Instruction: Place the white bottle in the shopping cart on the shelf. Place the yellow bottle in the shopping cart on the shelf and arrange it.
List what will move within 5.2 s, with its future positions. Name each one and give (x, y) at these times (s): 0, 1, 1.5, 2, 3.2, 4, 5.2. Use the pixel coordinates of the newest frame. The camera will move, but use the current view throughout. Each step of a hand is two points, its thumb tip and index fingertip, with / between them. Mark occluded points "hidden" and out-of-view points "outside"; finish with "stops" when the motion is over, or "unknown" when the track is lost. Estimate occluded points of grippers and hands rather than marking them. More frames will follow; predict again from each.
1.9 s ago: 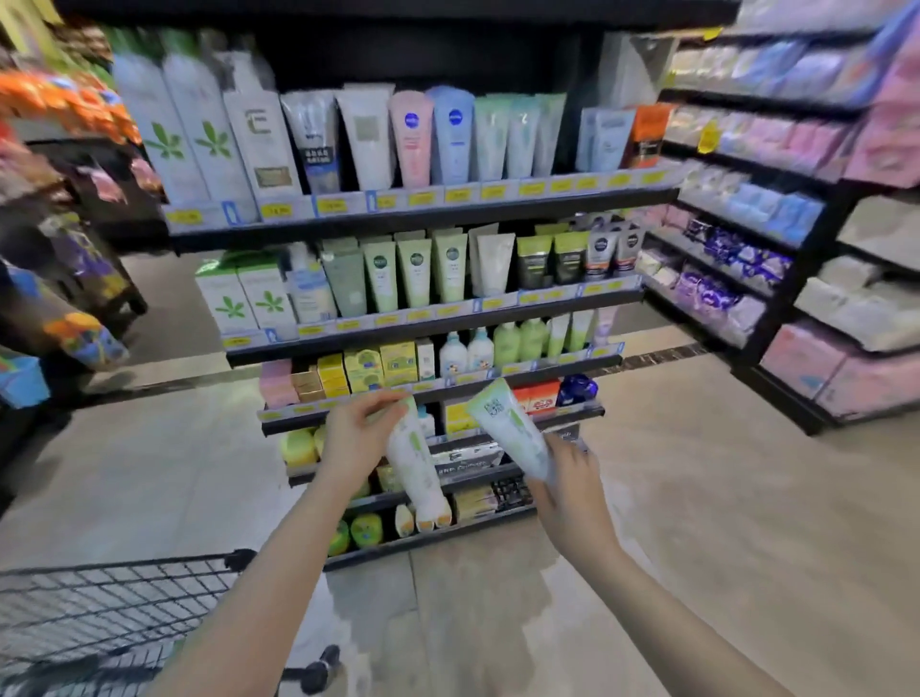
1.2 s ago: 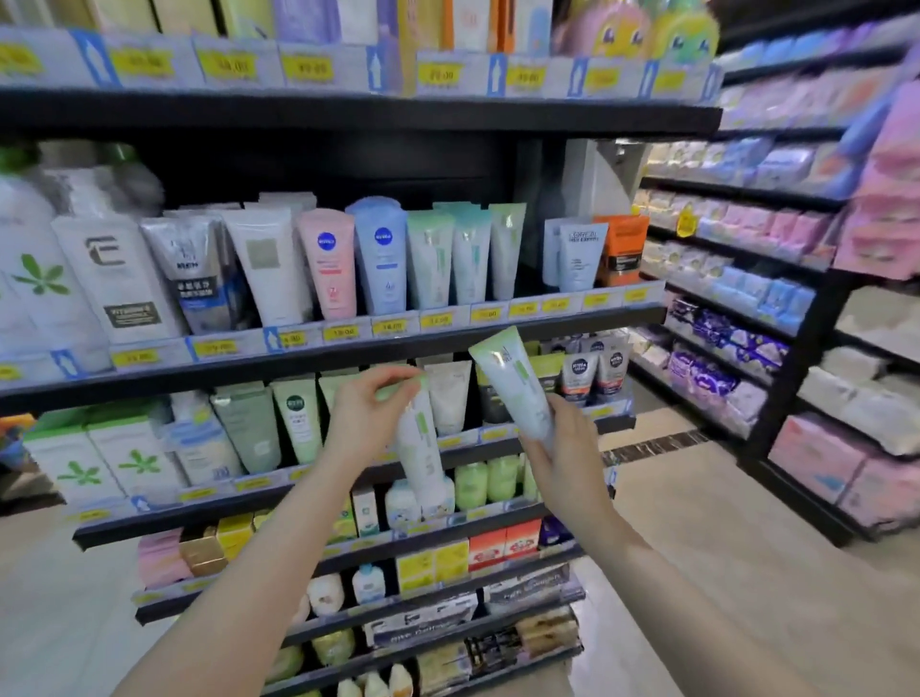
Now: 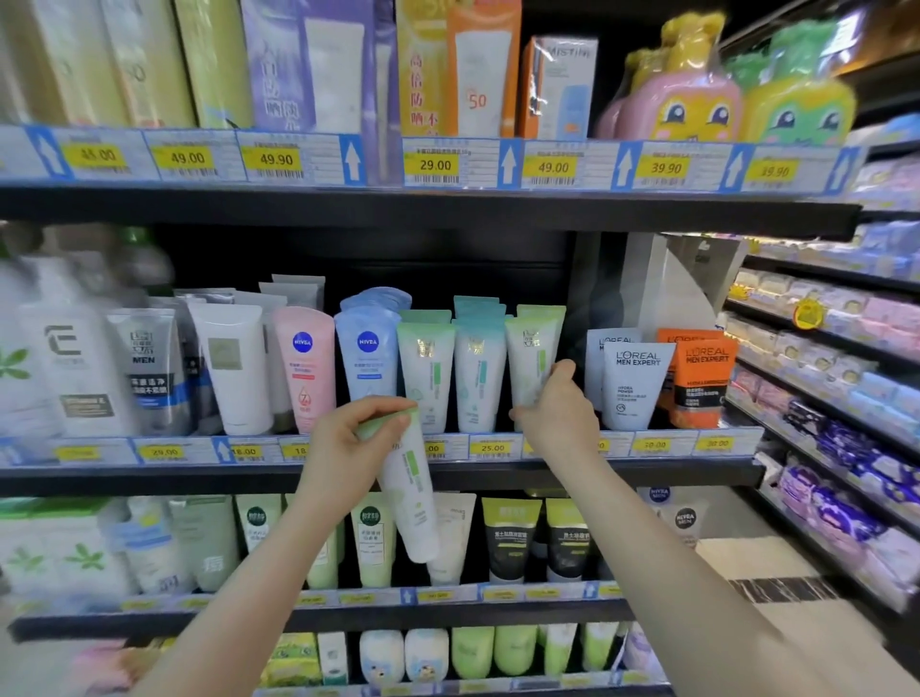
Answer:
white tube with light green top: (408, 484) (522, 470) (587, 340) (537, 374) stops
left hand: (403, 416)/(413, 405) (522, 401)/(540, 389) (499, 461)/(492, 432) (497, 476)/(493, 445) outside unknown
right hand: (514, 409)/(547, 380) (496, 547)/(519, 458) (540, 391)/(583, 365) (511, 416)/(553, 408) outside/(519, 659) unknown

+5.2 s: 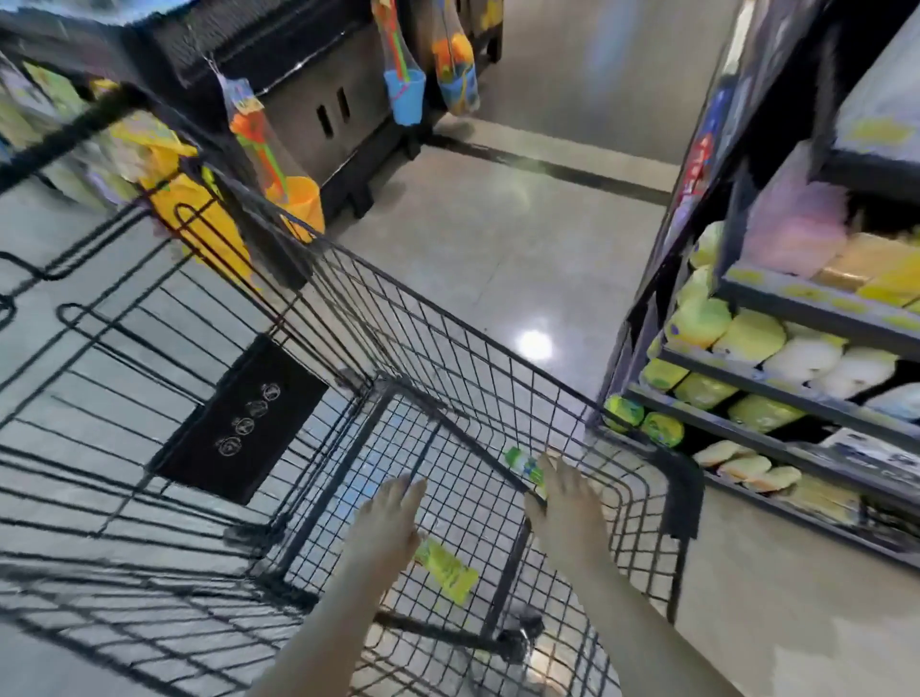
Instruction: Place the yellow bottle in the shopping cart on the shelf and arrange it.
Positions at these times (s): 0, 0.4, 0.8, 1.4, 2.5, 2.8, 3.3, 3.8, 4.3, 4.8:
yellow tube with cartoon frog: (529, 470) (581, 495) (663, 535) outside hidden hidden hidden hidden hidden hidden
yellow tube with cartoon frog: (444, 568) (493, 574) (563, 584) (752, 610) outside hidden hidden hidden hidden hidden

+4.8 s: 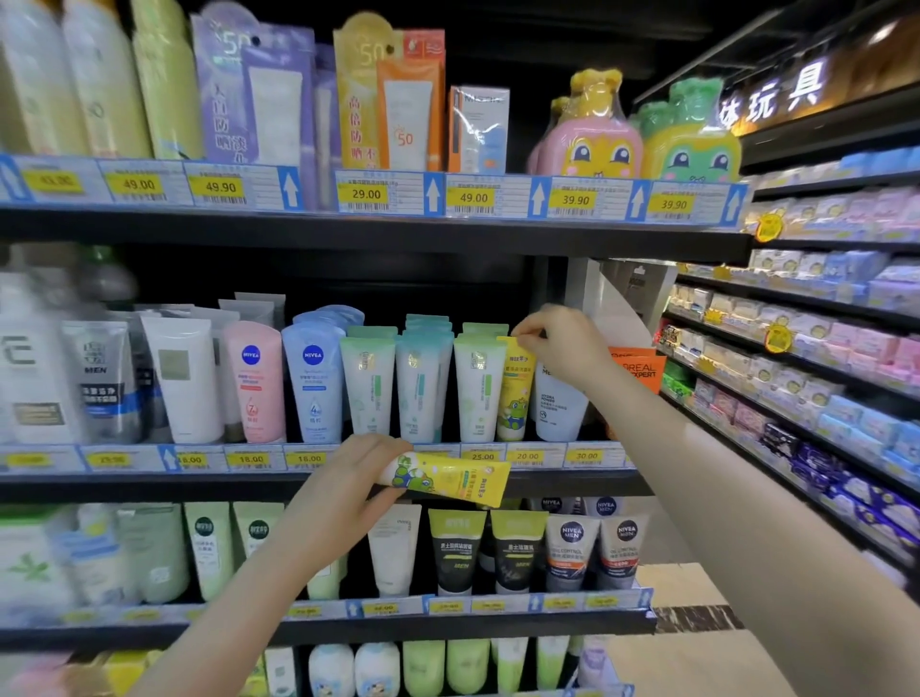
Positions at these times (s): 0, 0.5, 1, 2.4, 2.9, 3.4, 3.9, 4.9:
yellow tube with cartoon frog: (448, 477) (522, 456) (562, 427) (519, 387) stops
orange L'Oreal Men Expert tube: (640, 375) (640, 375) (640, 375) (636, 393) (630, 393) (668, 389) stops
left hand: (399, 488)/(412, 445) (494, 471)/(503, 431) (544, 474)/(527, 438) (570, 462)/(567, 418) (592, 446)/(569, 400) (591, 449)/(568, 405) (594, 445)/(554, 396) (592, 419)/(546, 404)
right hand: (524, 334)/(515, 332) (533, 490)/(532, 449) (570, 411)/(571, 394) (651, 386)/(664, 354) (635, 402)/(631, 395) (614, 357)/(628, 323) (576, 362)/(571, 360) (613, 324)/(605, 302)

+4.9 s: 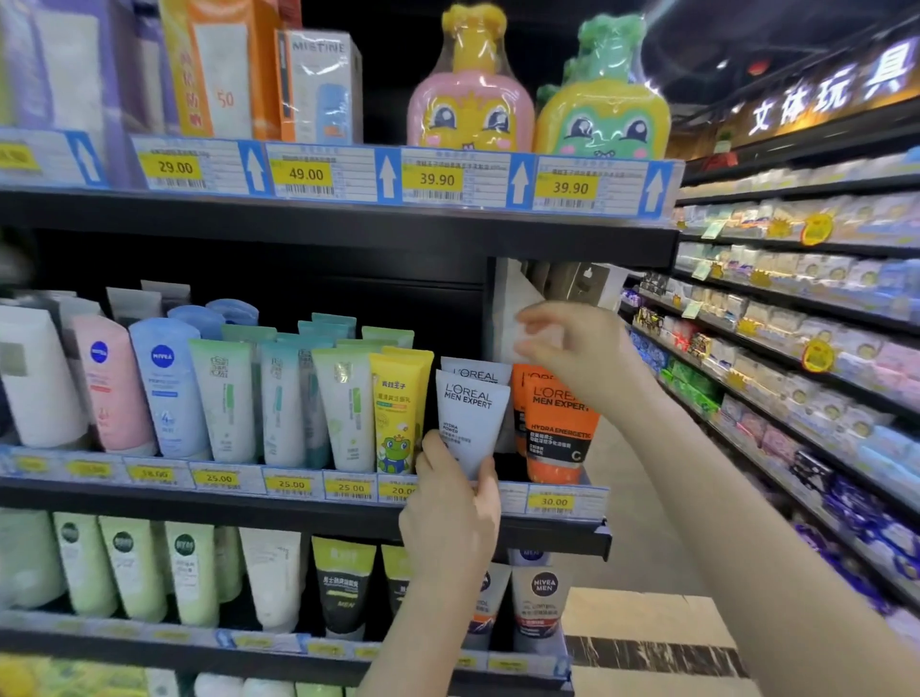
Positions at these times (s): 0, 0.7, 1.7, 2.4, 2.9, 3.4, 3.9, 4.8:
yellow tube with cartoon frog: (368, 412) (368, 412) (368, 412) (398, 350) stops
yellow tube with cartoon frog: (400, 410) (400, 410) (416, 407) (408, 411) (408, 411) (422, 412) (430, 416) (430, 416)
orange L'Oreal Men Expert tube: (561, 427) (561, 430) (405, 402) stops
left hand: (487, 453)/(438, 429) (500, 450)/(446, 440) (359, 448)/(335, 419) (359, 448)/(334, 420) (360, 448)/(335, 422) (359, 447)/(336, 420) (276, 448)/(244, 430) (239, 438)/(205, 413)
right hand: (517, 339)/(514, 311) (542, 458)/(548, 432) (384, 437)/(417, 433) (423, 349)/(420, 343) (416, 322)/(414, 318) (408, 370)/(405, 362) (346, 365)/(375, 359) (298, 347)/(288, 340)

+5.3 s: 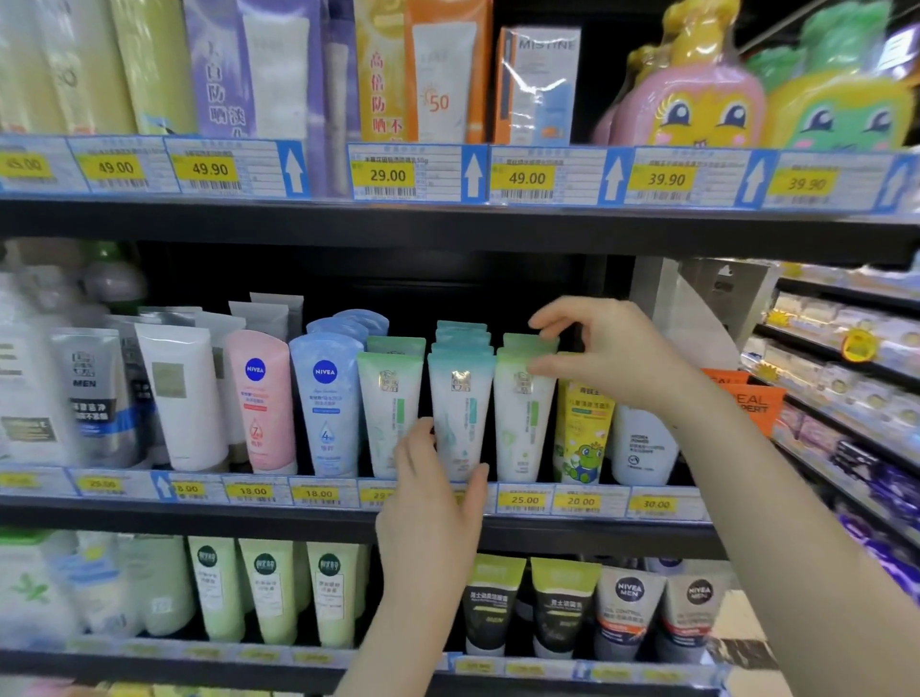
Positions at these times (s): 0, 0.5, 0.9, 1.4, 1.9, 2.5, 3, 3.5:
left hand: (488, 464)/(435, 419) (478, 464)/(435, 428) (544, 473)/(504, 429) (545, 482)/(523, 431) (547, 488)/(522, 432) (533, 499)/(510, 449) (535, 507)/(510, 452) (538, 515)/(511, 454)
right hand: (526, 363)/(524, 323) (549, 359)/(544, 364) (542, 330)/(534, 323) (527, 339)/(520, 334) (523, 336)/(520, 334) (545, 464)/(559, 459) (565, 455)/(606, 444) (566, 453)/(605, 436)

